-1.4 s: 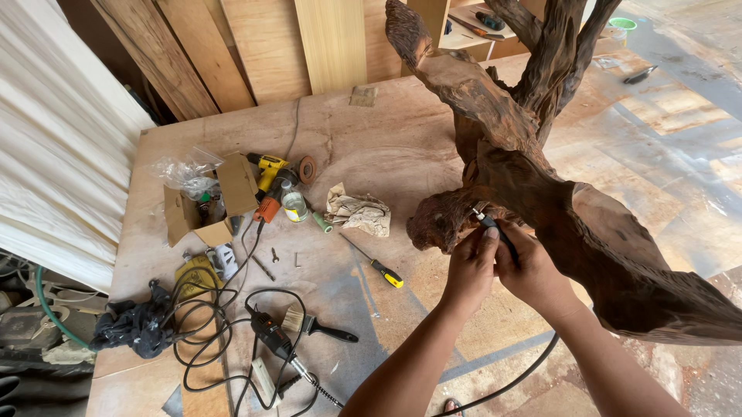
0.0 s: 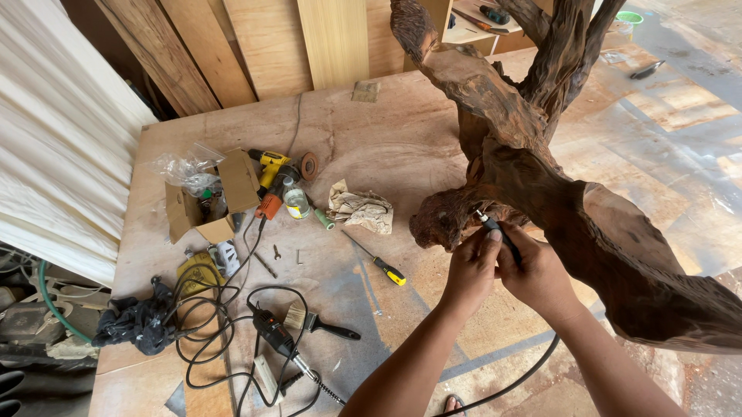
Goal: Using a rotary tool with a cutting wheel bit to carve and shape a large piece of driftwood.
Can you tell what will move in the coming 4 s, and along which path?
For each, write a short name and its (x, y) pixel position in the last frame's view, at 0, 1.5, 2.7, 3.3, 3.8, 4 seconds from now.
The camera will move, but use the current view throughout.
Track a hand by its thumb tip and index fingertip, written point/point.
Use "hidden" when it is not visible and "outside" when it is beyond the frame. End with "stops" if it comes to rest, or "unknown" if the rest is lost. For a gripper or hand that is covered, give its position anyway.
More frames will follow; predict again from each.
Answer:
left hand: (496, 229)/(508, 227) (502, 223)/(521, 220) (496, 223)/(514, 224) (498, 227)/(509, 225) stops
right hand: (500, 243)/(492, 231) (510, 229)/(499, 213) (496, 237)/(490, 223) (499, 240)/(494, 225) stops

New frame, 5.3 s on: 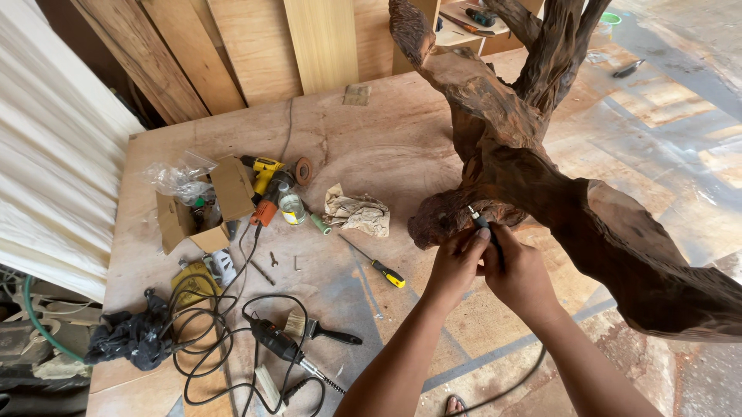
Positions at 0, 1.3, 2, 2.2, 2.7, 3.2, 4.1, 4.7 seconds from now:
black rotary tool handpiece with flexible shaft: (488, 233) (504, 225) (496, 230) (497, 231) (496, 231) (495, 227) (490, 232) (497, 226)
left hand: (491, 227)/(495, 229) (505, 223)/(512, 233) (494, 225)/(503, 237) (495, 226)/(504, 236) (498, 226)/(500, 226) (494, 225)/(499, 225) (490, 225)/(494, 240) (500, 222)/(506, 235)
right hand: (491, 242)/(486, 232) (503, 235)/(502, 227) (496, 242)/(491, 234) (497, 240)/(493, 233) (496, 239)/(495, 231) (495, 236)/(494, 226) (490, 241)/(486, 229) (499, 238)/(497, 226)

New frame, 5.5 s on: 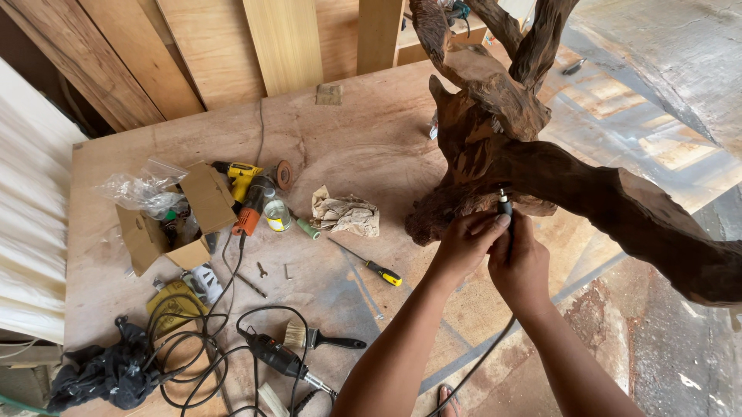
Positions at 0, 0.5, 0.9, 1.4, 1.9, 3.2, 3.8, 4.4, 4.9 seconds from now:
right hand: (507, 226)/(506, 218) (500, 223)/(500, 218) (499, 224)/(495, 218) (504, 223)/(503, 216) (489, 224)/(489, 217) (494, 224)/(494, 214) (499, 225)/(499, 215) stops

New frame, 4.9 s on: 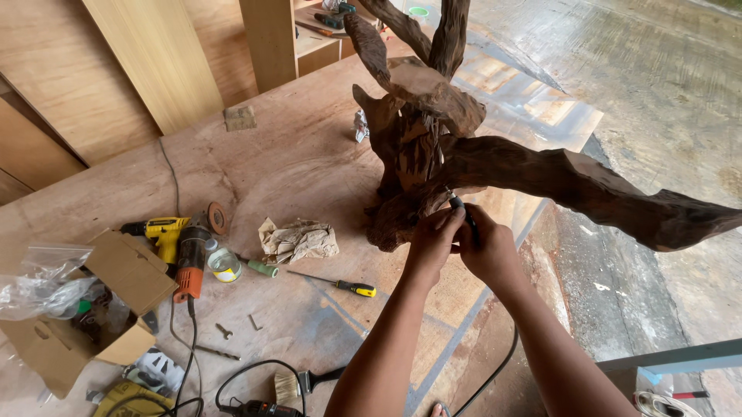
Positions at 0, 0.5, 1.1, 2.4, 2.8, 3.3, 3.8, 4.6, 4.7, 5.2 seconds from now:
right hand: (464, 222)/(458, 208) (473, 223)/(467, 209) (463, 225)/(458, 213) (449, 222)/(446, 212) (448, 223)/(445, 213) (447, 224)/(446, 215) (458, 220)/(456, 212) stops

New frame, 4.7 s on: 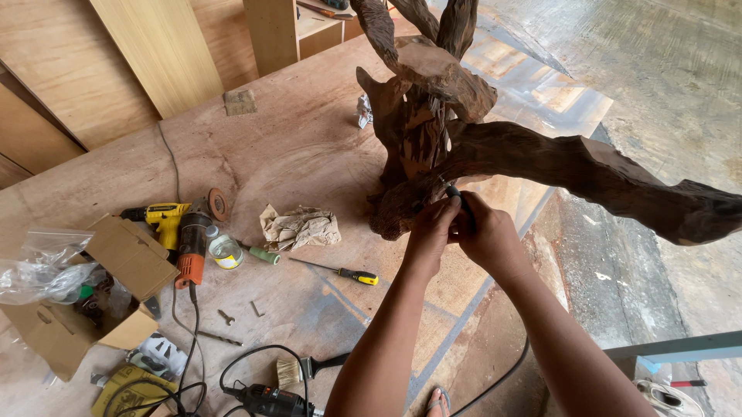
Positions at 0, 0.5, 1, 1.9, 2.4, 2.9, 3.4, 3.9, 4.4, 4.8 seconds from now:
black rotary tool handpiece with flexible shaft: (459, 202) (464, 198) (467, 199) (474, 197) (466, 201) (467, 200) (472, 199) (468, 198) (468, 199) (461, 202)
left hand: (461, 196)/(463, 206) (466, 192)/(469, 202) (467, 196)/(471, 204) (477, 196)/(476, 201) (469, 201)/(469, 204) (471, 198)/(470, 200) (476, 196)/(473, 196) (472, 198)/(467, 197) (471, 198)/(468, 200) (464, 199)/(464, 204)
right hand: (457, 213)/(454, 203) (461, 210)/(460, 200) (465, 210)/(464, 196) (472, 211)/(471, 195) (463, 211)/(460, 197) (465, 209)/(463, 195) (469, 208)/(468, 194) (465, 209)/(465, 195) (465, 209)/(463, 195) (457, 212)/(454, 197)

